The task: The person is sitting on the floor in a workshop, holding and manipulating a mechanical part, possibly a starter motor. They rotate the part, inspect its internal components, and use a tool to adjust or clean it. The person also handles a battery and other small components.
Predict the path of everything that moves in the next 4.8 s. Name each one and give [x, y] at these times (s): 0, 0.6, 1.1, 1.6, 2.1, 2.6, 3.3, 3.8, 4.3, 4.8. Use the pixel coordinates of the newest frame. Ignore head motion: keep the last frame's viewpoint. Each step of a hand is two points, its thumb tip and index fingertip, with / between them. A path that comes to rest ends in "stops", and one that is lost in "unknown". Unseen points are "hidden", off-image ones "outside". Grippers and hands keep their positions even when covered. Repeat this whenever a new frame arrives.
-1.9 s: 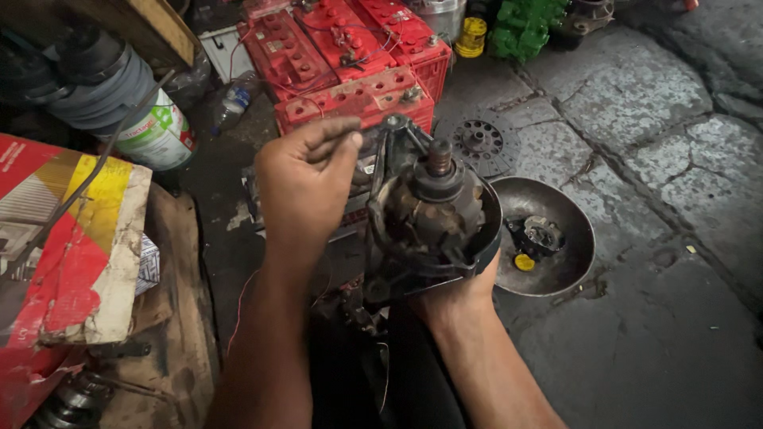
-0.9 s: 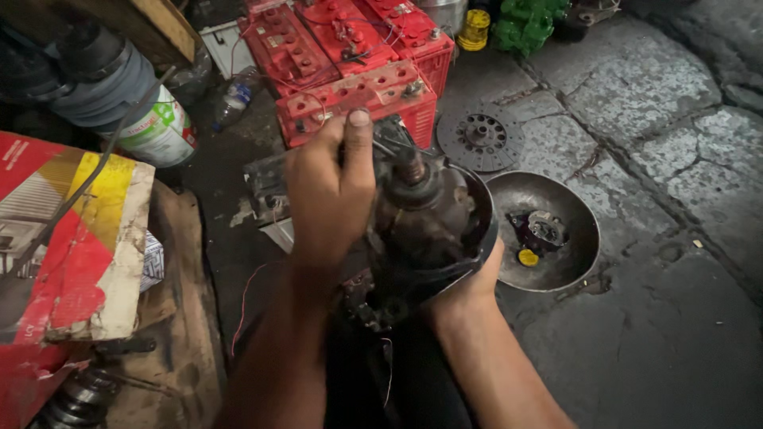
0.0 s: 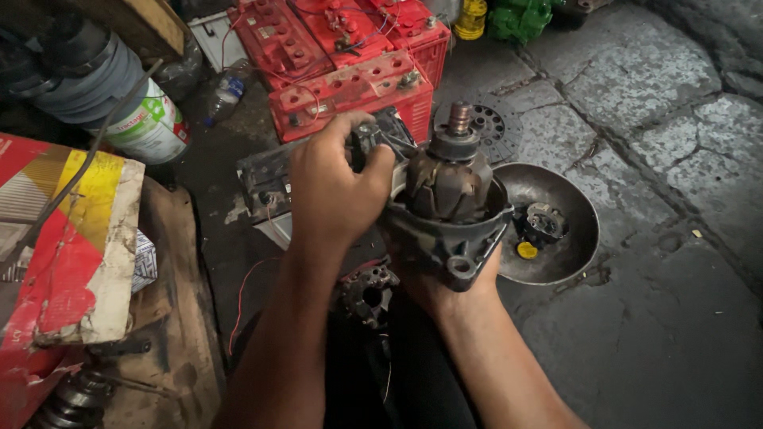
dark metal alternator housing with rotor: [444, 205] [443, 203] [427, 201] [436, 194] [433, 197] [454, 192] [474, 206] [464, 205] [445, 207] [444, 214]
left hand: [381, 145]/[370, 120] [381, 144]/[372, 122] [374, 143]/[383, 103] [438, 207]/[405, 101] [440, 215]/[359, 63] [461, 199]/[375, 62] [395, 125]/[403, 108] [360, 102]/[389, 106] [331, 101]/[371, 116] [335, 108]/[375, 119]
right hand: [473, 188]/[443, 166] [476, 195]/[444, 175] [453, 177]/[425, 153] [478, 172]/[435, 145] [481, 185]/[433, 158] [504, 184]/[459, 158] [513, 169]/[476, 152] [405, 216]/[413, 187] [404, 156]/[404, 135] [400, 159]/[395, 145]

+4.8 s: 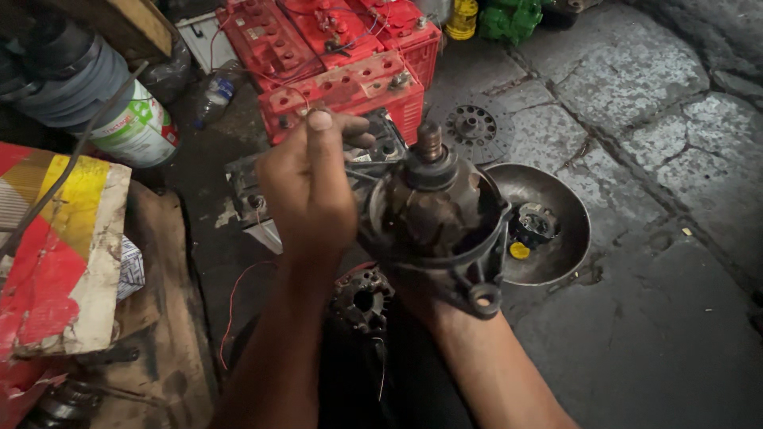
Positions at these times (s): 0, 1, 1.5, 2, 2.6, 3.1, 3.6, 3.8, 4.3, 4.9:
dark metal alternator housing with rotor: [433, 219] [493, 205] [484, 203] [473, 211] [419, 240] [416, 242] [441, 210] [462, 201] stops
left hand: [320, 113]/[362, 123] [445, 222]/[428, 185] [606, 387]/[578, 332] [373, 183]/[393, 177] [314, 121]/[381, 136] [314, 119]/[377, 110] [361, 146]/[388, 123] [417, 171]/[404, 142] [412, 195]/[420, 149] [400, 193]/[409, 123]
right hand: [388, 163]/[383, 150] [530, 178]/[483, 154] [485, 183]/[445, 171] [478, 182]/[449, 175] [438, 181]/[392, 176] [447, 189]/[395, 177] [480, 182]/[431, 155] [475, 184]/[435, 164] [475, 199]/[438, 167] [473, 184]/[436, 169]

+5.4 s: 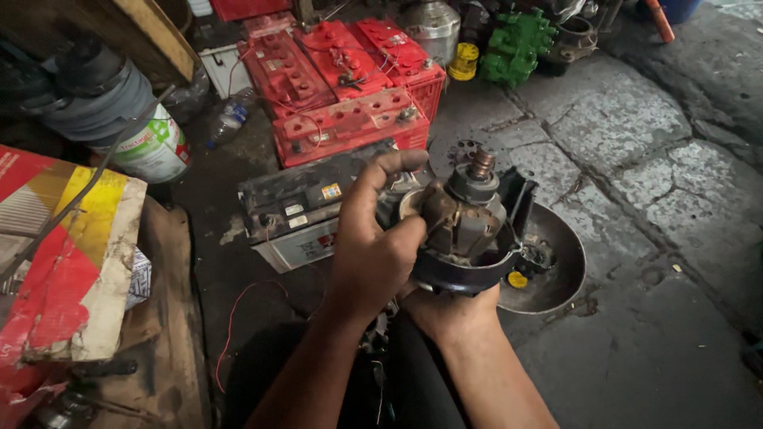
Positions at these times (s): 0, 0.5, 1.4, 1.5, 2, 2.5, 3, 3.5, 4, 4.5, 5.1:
dark metal alternator housing with rotor: [460, 229] [462, 227] [447, 229] [446, 227] [436, 229] [435, 225] [431, 226] stops
left hand: [410, 221]/[421, 160] [412, 225]/[424, 163] [406, 214]/[414, 164] [421, 210]/[422, 171] [431, 203]/[409, 157] [424, 196]/[411, 153] [403, 192]/[395, 137] [420, 197]/[393, 141] [392, 189]/[399, 138] [417, 206]/[399, 152] [396, 195]/[399, 152]
right hand: [476, 217]/[442, 200] [474, 213]/[442, 196] [478, 214]/[438, 195] [478, 210]/[440, 190] [463, 202]/[424, 183] [461, 196]/[424, 176] [463, 207]/[423, 185] [458, 198]/[416, 180] [460, 204]/[421, 181] [454, 201]/[413, 181] [461, 207]/[414, 191]

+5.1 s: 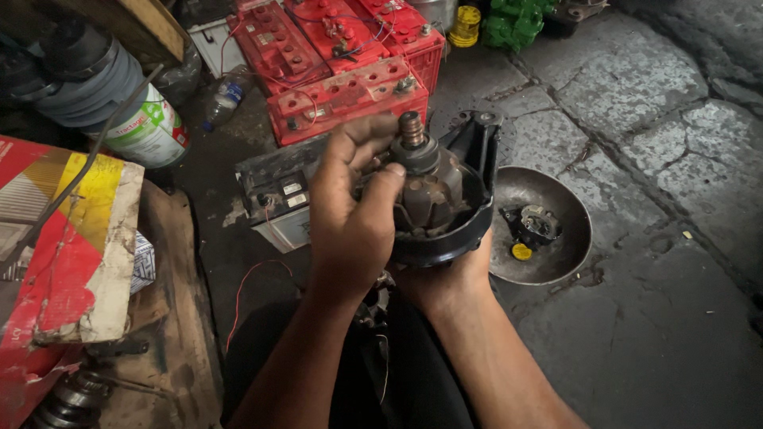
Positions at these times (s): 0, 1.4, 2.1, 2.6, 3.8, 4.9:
left hand: [393, 169]/[395, 123] [397, 173]/[369, 104] [419, 171]/[377, 103] [414, 148]/[387, 113] [364, 165]/[367, 127] [379, 156]/[364, 123]
right hand: [463, 180]/[413, 164] [455, 169]/[413, 152] [451, 165]/[410, 148] [459, 169]/[410, 156] [456, 183]/[413, 168] [460, 179]/[412, 159]

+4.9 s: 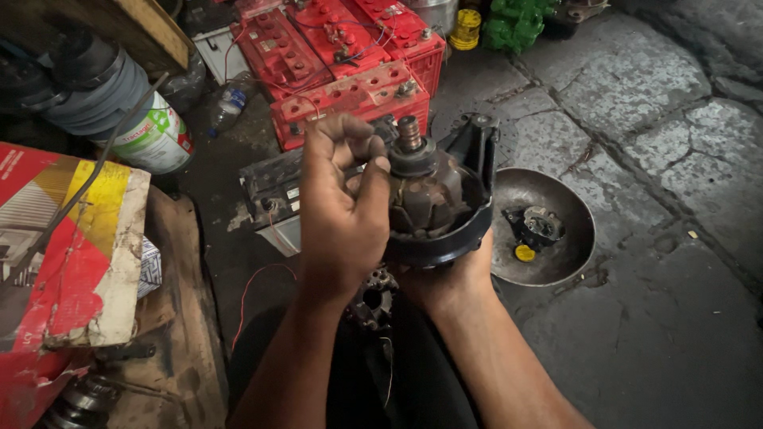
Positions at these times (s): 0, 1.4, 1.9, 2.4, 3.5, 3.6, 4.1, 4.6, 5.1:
dark metal alternator housing with rotor: [427, 200] [415, 208] stops
left hand: [381, 161]/[365, 128] [364, 172]/[313, 94] [351, 161]/[321, 126] [318, 165]/[297, 107] [356, 155]/[293, 97] [355, 154]/[296, 98] [362, 160]/[353, 114] [343, 155]/[350, 122] [374, 166]/[372, 118]
right hand: [461, 183]/[413, 163] [444, 178]/[400, 161] [446, 183]/[397, 166] [440, 183]/[394, 165] [445, 181]/[395, 165] [444, 180]/[396, 164] [445, 186]/[399, 169] [439, 182]/[395, 164] [441, 176]/[399, 159]

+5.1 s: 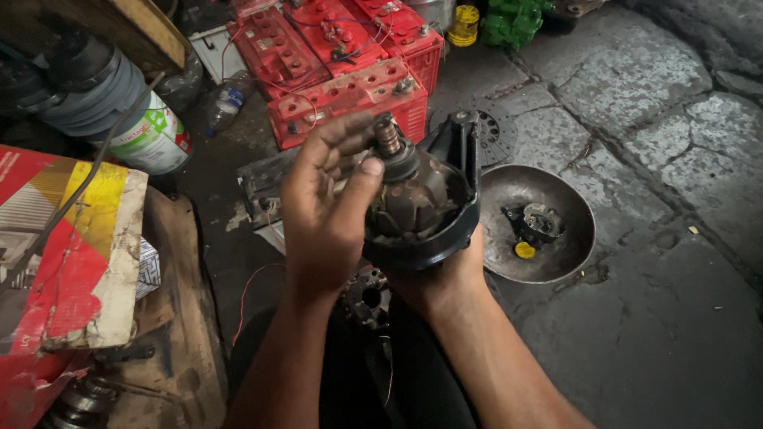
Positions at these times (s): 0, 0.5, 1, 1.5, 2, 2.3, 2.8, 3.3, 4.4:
left hand: [373, 163]/[370, 115] [414, 199]/[385, 104] [394, 183]/[358, 109] [375, 187]/[359, 103] [377, 186]/[363, 107] [378, 186]/[362, 110] [386, 177]/[363, 110] [373, 163]/[362, 111] [399, 175]/[364, 98]

